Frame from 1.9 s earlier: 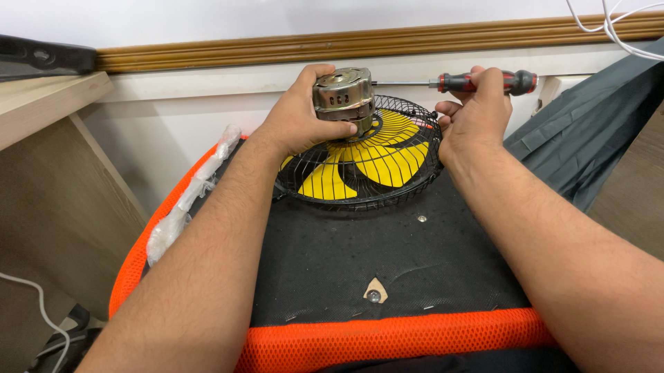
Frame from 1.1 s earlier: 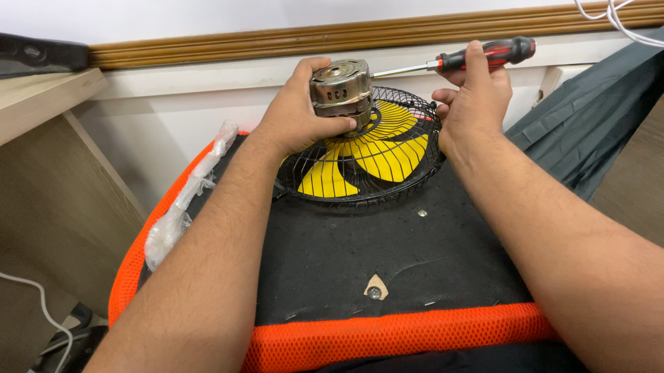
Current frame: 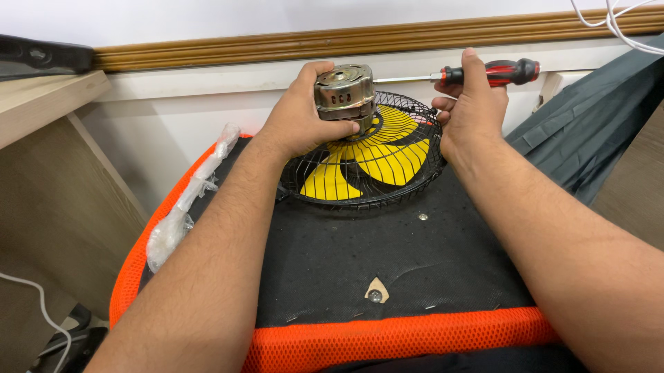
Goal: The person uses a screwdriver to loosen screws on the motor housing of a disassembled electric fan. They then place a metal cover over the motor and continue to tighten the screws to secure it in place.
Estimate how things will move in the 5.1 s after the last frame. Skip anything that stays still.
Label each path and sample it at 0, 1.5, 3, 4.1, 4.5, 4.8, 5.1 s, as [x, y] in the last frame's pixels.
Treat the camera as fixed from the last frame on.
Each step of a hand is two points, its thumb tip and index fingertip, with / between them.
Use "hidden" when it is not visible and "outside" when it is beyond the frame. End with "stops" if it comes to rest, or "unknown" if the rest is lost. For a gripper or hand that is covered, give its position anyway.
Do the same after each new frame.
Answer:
right hand: [473, 49]/[460, 70] [473, 57]/[470, 67] [475, 53]/[466, 70] [471, 56]/[467, 68] [472, 67]/[468, 69] [471, 55]/[466, 72] [477, 58]/[474, 72]

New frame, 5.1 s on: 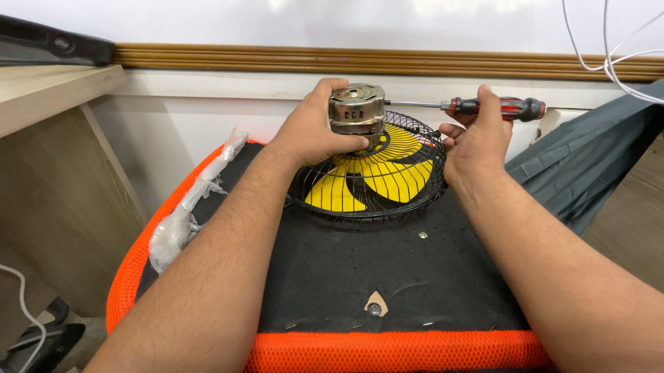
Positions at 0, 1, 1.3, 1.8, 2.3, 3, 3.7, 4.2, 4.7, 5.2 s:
right hand: [487, 90]/[482, 102] [479, 85]/[470, 101] [486, 100]/[476, 100] [479, 91]/[477, 99] [491, 90]/[464, 104] [484, 88]/[477, 104] [484, 91]/[478, 104] [479, 103]/[476, 99] [491, 91]/[465, 107] [483, 89]/[477, 104]

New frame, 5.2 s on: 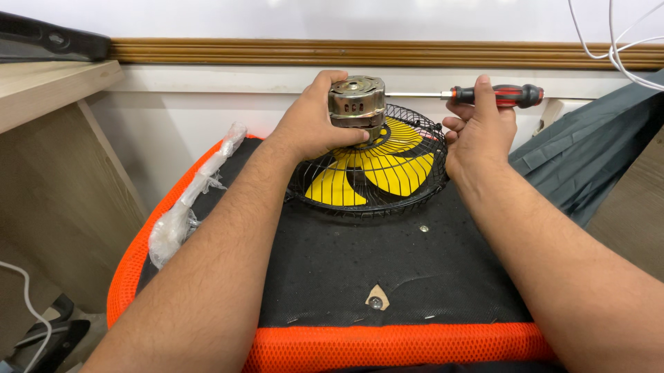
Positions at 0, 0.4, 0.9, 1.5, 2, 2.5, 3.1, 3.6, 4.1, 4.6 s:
right hand: [485, 77]/[479, 94] [495, 78]/[483, 94] [484, 83]/[482, 91] [484, 92]/[479, 91] [493, 79]/[480, 95] [481, 82]/[481, 93] [479, 84]/[480, 92] [488, 90]/[475, 96] [482, 75]/[473, 93] [478, 84]/[478, 94]

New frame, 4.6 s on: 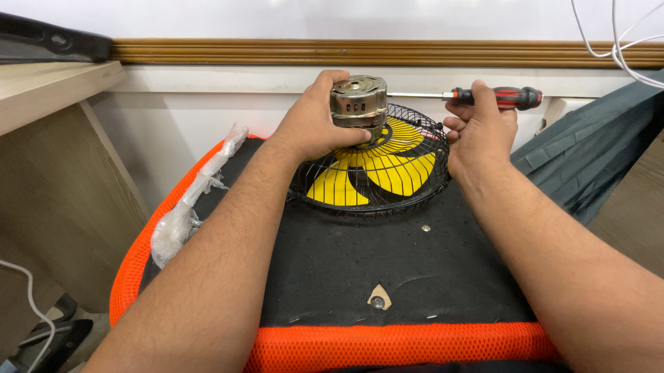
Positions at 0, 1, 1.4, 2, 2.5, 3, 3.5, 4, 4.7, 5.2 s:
right hand: [479, 84]/[480, 93] [482, 80]/[482, 94] [485, 94]/[483, 92] [489, 93]/[482, 97] [483, 81]/[485, 94] [483, 96]/[485, 97] [487, 80]/[470, 96] [483, 85]/[482, 94] [482, 83]/[483, 93] [480, 79]/[482, 94]

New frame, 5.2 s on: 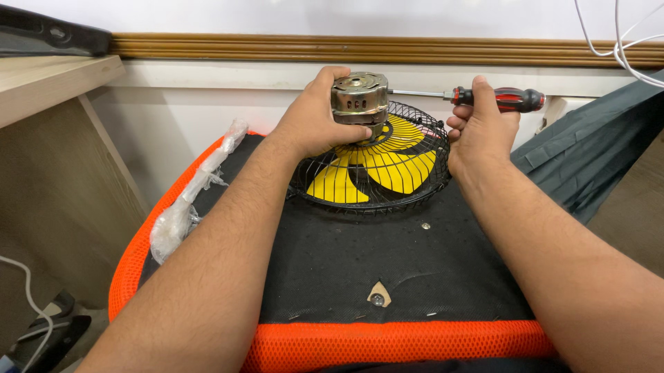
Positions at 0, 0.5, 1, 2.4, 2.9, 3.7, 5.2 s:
right hand: [482, 77]/[483, 93] [485, 83]/[486, 95] [490, 95]/[485, 94] [483, 89]/[480, 94] [486, 94]/[483, 98] [492, 76]/[485, 94] [491, 88]/[482, 91]

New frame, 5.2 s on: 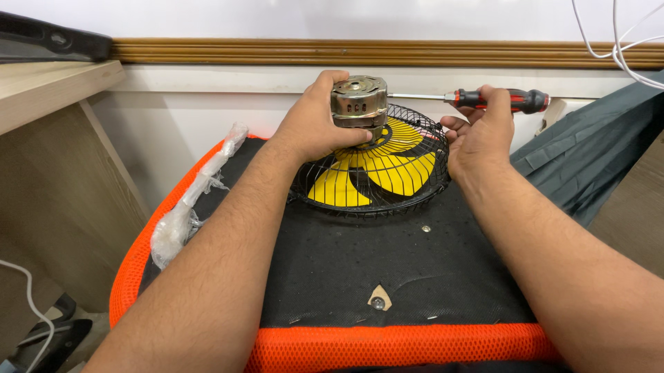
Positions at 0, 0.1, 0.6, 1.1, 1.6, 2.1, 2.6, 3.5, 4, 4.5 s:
red and black screwdriver: [481, 99] [480, 99] [478, 100] [480, 100] [479, 99] [476, 99] [477, 101] [478, 104] [485, 118] [488, 116]
right hand: [490, 90]/[481, 93] [483, 94]/[480, 89] [485, 81]/[477, 96] [483, 77]/[479, 93] [483, 82]/[482, 98] [482, 93]/[477, 94] [486, 94]/[482, 98] [480, 93]/[480, 100] [491, 89]/[502, 108] [486, 107]/[502, 113]

